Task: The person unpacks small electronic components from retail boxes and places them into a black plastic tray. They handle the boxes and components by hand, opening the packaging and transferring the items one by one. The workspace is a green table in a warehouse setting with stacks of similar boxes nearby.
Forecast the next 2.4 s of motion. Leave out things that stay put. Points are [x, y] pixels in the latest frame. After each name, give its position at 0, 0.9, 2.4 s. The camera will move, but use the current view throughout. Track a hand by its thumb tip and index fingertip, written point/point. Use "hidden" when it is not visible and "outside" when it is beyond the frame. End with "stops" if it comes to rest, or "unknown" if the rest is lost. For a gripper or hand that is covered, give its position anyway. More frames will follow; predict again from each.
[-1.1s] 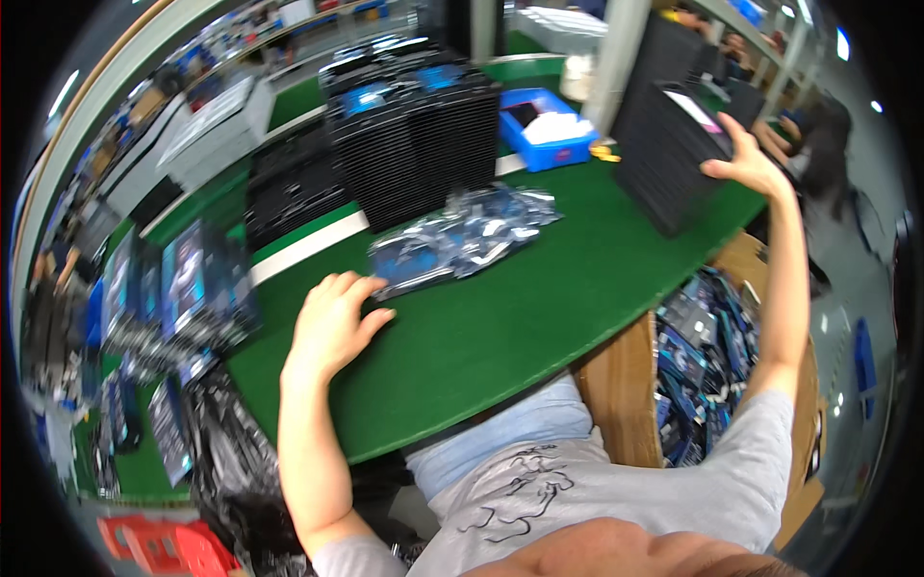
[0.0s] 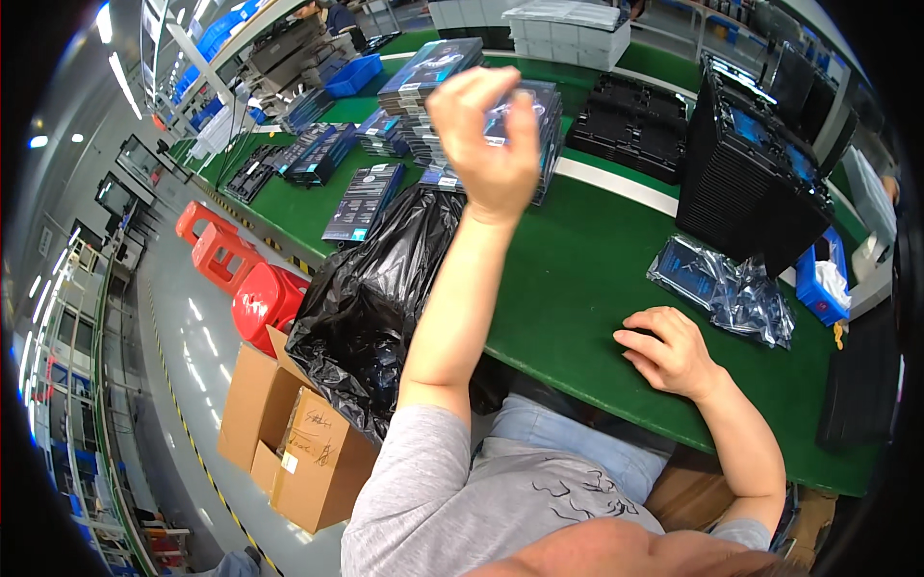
dark retail box with blue label: [364, 202] [374, 200] [578, 285]
left hand: [525, 92]/[515, 78] [388, 196]/[357, 192] [553, 258]/[567, 264]
right hand: [628, 353]/[619, 338] [630, 350]/[625, 344] [638, 338]/[651, 288]

